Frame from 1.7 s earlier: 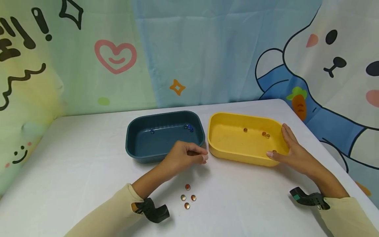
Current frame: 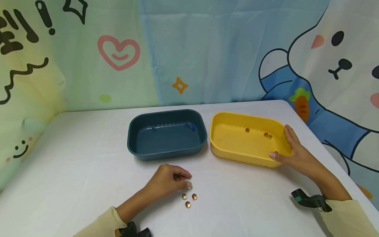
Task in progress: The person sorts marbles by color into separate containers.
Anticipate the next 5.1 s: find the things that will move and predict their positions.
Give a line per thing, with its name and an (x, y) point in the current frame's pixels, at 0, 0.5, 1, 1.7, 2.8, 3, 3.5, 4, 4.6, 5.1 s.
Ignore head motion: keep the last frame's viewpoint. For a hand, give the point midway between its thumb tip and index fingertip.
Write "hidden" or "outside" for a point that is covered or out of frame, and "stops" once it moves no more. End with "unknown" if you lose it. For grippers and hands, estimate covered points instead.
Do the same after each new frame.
amber glass marble: (190, 188) (191, 187) (193, 179) (200, 166) (222, 136) (223, 132) (220, 123) (221, 132) (260, 132) (260, 132)
left hand: (195, 179) (197, 184) (196, 176) (205, 165) (226, 137) (227, 132) (224, 123) (223, 120) (222, 128) (219, 150)

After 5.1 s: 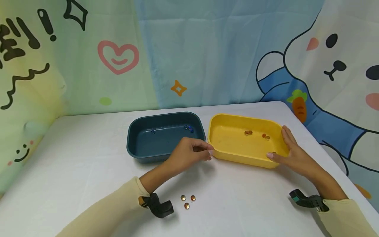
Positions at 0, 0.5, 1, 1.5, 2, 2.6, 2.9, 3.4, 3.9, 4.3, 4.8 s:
amber glass marble: (183, 197) (183, 197) (183, 197) (183, 197) (183, 198) (181, 186) (178, 182) (182, 178) (197, 169) (210, 158) (218, 145)
left hand: (216, 151) (204, 166) (191, 179) (185, 186) (189, 192) (186, 185) (185, 180) (187, 176) (202, 165) (214, 156) (223, 144)

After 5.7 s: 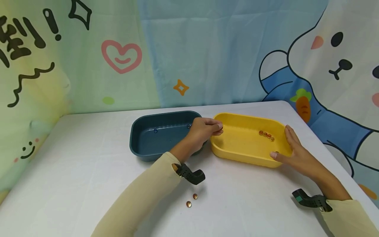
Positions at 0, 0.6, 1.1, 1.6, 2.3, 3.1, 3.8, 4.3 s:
amber glass marble: (222, 126) (224, 134) (250, 136) (250, 136) hidden hidden hidden hidden
left hand: (226, 125) (225, 125) (225, 123) (224, 135) (213, 162) (199, 184) (196, 197) (197, 199)

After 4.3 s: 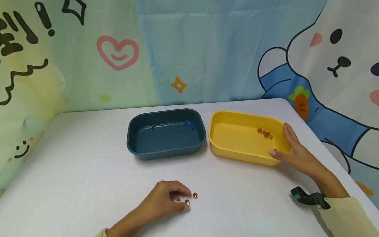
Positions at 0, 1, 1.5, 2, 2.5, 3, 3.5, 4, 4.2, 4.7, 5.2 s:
amber glass marble: (187, 203) (187, 192) (189, 183) (201, 171) (208, 162) (214, 155) (221, 137) (223, 133) (224, 129) (226, 126) (255, 131)
left hand: (195, 198) (192, 190) (195, 181) (206, 170) (213, 161) (219, 154) (225, 137) (227, 133) (228, 129) stops

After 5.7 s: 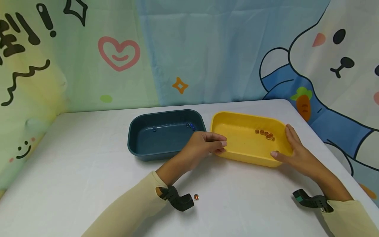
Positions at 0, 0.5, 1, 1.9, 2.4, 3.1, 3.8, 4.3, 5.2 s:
amber glass marble: (197, 197) (197, 197) (197, 197) (197, 197) (197, 195) (198, 194) (198, 187) (206, 172) (211, 151)
left hand: (230, 142) (223, 164) (209, 180) (201, 190) (202, 191) (203, 192) (203, 186) (211, 170) (216, 150)

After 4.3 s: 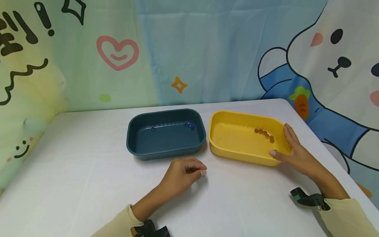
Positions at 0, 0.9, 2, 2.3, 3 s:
amber glass marble: (205, 170) (210, 150) (220, 135) (221, 131) (221, 125)
left hand: (210, 169) (215, 149) (224, 135) (225, 132) (225, 125)

